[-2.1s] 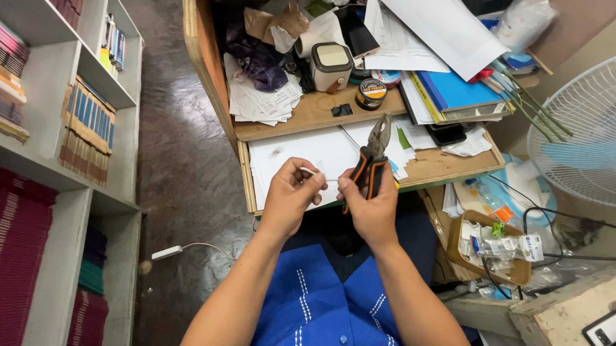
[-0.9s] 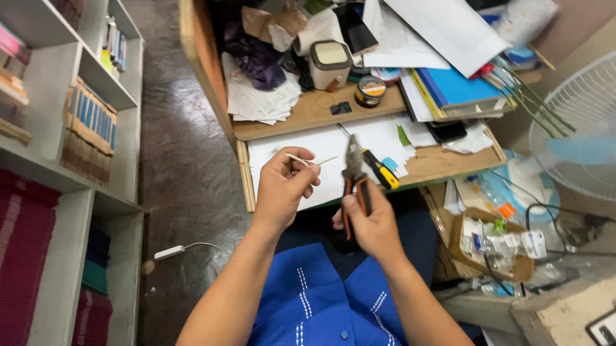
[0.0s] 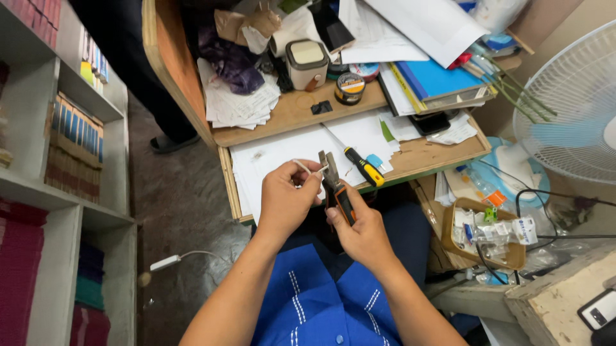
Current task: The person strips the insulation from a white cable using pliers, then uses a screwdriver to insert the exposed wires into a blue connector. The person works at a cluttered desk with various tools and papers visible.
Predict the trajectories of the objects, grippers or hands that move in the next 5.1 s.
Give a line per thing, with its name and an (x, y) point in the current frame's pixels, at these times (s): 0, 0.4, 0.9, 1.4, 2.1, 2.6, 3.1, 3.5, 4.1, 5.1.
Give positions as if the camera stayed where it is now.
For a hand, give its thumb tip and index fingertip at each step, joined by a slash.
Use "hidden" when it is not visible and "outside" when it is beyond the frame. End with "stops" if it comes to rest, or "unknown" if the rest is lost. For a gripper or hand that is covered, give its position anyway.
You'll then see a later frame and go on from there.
orange and black pliers: (335, 188) (334, 188) (335, 187) (333, 185) (332, 186) (331, 186) (334, 189) (335, 190) (331, 194) (320, 191)
white cable: (310, 173) (309, 174) (310, 173) (309, 174) (307, 176) (307, 175) (310, 178) (311, 179) (306, 179) (291, 175)
left hand: (316, 174)/(318, 167) (316, 175)/(320, 170) (319, 175)/(322, 172) (319, 175)/(320, 172) (316, 177)/(318, 175) (316, 177)/(317, 174) (319, 180)/(319, 176) (319, 180)/(320, 178) (313, 181)/(316, 192) (298, 176)/(302, 186)
right hand: (330, 210)/(335, 183) (331, 211)/(334, 183) (332, 207)/(336, 175) (330, 202)/(335, 170) (328, 204)/(333, 171) (327, 204)/(332, 171) (331, 203)/(335, 174) (331, 202)/(335, 174) (337, 217)/(335, 182) (333, 221)/(334, 191)

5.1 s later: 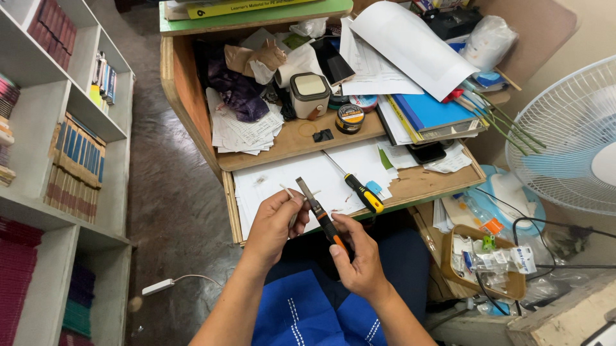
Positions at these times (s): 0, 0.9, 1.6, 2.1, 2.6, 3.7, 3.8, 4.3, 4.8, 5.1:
orange and black pliers: (321, 215) (322, 217) (327, 219) (323, 219) (322, 220) (304, 229) (304, 233) (318, 259) (360, 223) (360, 243)
white cable: (294, 199) (295, 199) (301, 201) (297, 201) (297, 200) (282, 197) (286, 200) (302, 215) (329, 252) (340, 276)
left hand: (300, 200)/(304, 210) (303, 202)/(302, 213) (307, 205)/(310, 217) (304, 204)/(308, 218) (304, 204)/(306, 219) (289, 201)/(284, 215) (292, 203)/(288, 219) (305, 223)/(293, 237) (322, 264)/(309, 269) (340, 280)/(314, 288)
right hand: (334, 245)/(334, 216) (339, 252)/(337, 225) (325, 242)/(328, 214) (323, 244)/(326, 211) (322, 243)/(327, 211) (308, 298)/(310, 245) (304, 312)/(307, 251) outside/(320, 256) (395, 177)/(362, 183) (375, 172)/(351, 167)

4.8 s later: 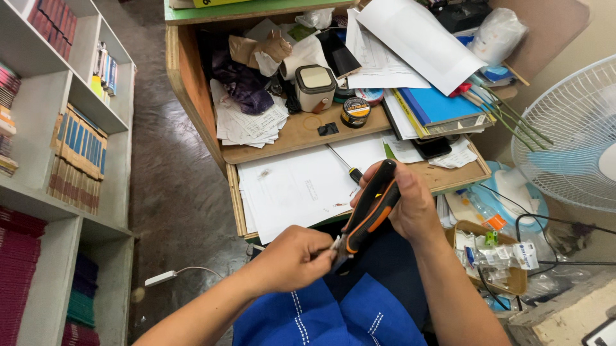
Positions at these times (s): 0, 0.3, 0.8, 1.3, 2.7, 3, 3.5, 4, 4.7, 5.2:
orange and black pliers: (366, 217) (364, 237) (330, 213) (325, 209) (324, 229) (354, 246) (359, 233) (312, 229) (319, 218) (327, 217)
white cable: (334, 246) (346, 269) (295, 201) (287, 196) (298, 190) (322, 211) (354, 269) (292, 203) (292, 191) (306, 195)
left hand: (327, 257)/(313, 262) (346, 273)/(320, 281) (297, 203)/(305, 217) (295, 202)/(300, 215) (300, 197)/(282, 210) (318, 222)/(304, 232) (351, 274)/(336, 277) (293, 202)/(291, 198) (295, 195)/(299, 213) (309, 204)/(301, 219)
right hand: (402, 171)/(368, 177) (381, 165)/(357, 161) (367, 203)/(335, 202) (352, 239)/(347, 201) (324, 302)/(331, 232) (364, 312)/(346, 222) (342, 158)/(323, 174) (313, 253)/(306, 261) (320, 262)/(319, 227) (325, 250)/(323, 251)

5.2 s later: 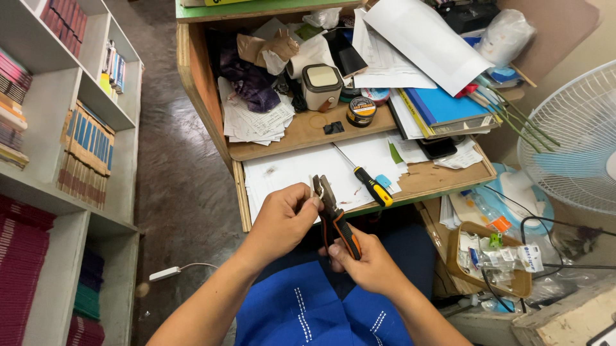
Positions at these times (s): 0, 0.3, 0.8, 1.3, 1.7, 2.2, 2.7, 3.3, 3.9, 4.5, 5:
orange and black pliers: (334, 215) (335, 214) (335, 213) (335, 215) (335, 206) (335, 207) (339, 213) (334, 205) (336, 205) (336, 202) (333, 199)
left hand: (317, 202)/(309, 216) (317, 201)/(307, 215) (315, 193)/(312, 218) (316, 193)/(310, 216) (316, 191)/(314, 207) (313, 196)/(305, 207) (319, 201)/(314, 208) (314, 186)/(323, 197) (317, 187)/(328, 202) (321, 189)/(320, 198) (318, 186)/(322, 195)
right hand: (332, 248)/(330, 249) (336, 242)/(329, 228) (331, 239)/(329, 238) (331, 236)/(330, 245) (332, 229)/(330, 205) (340, 236)/(334, 205) (337, 235)/(329, 228) (331, 231)/(327, 209) (331, 228)/(329, 212) (332, 219)/(335, 192) (334, 219)/(334, 197)

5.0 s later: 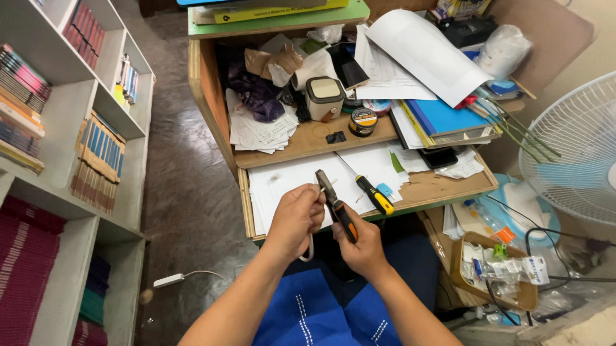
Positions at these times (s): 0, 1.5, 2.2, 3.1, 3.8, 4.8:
orange and black pliers: (335, 205) (339, 217) (341, 221) (342, 201) (333, 194) (338, 206)
white cable: (320, 191) (313, 192) (313, 205) (319, 192) (311, 186) (311, 186)
left hand: (320, 191)/(324, 200) (316, 201)/(304, 212) (338, 219)/(309, 218) (344, 207)/(319, 202) (335, 198)/(309, 202) (313, 185)/(321, 201)
right hand: (336, 224)/(336, 203) (345, 246)/(336, 220) (338, 240)/(335, 219) (343, 220)/(337, 210) (327, 207)/(328, 197) (333, 220)/(330, 226)

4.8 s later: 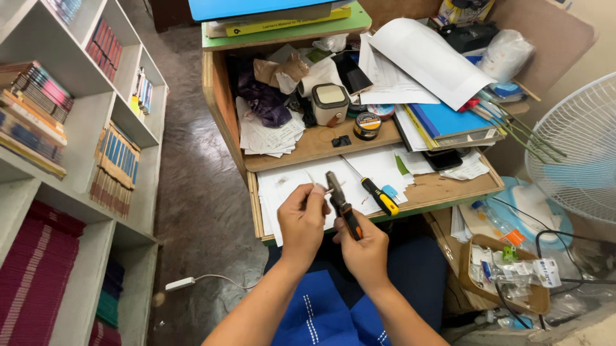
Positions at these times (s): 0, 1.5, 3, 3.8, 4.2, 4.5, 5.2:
orange and black pliers: (344, 207) (349, 195) (350, 202) (346, 201) (351, 200) (350, 203) (345, 195)
white cable: (317, 187) (332, 187) (336, 195) (326, 194) (325, 199) (326, 198) (326, 190)
left hand: (319, 186)/(327, 202) (331, 188)/(340, 192) (335, 197)/(341, 198) (327, 192)/(332, 190) (334, 193)/(337, 190) (334, 195)/(336, 190) (352, 200)/(325, 198)
right hand: (339, 220)/(336, 226) (342, 207)/(345, 185) (338, 213)/(341, 229) (344, 219)/(340, 210) (346, 213)/(345, 220) (344, 215)/(345, 228) (348, 212)/(340, 202)

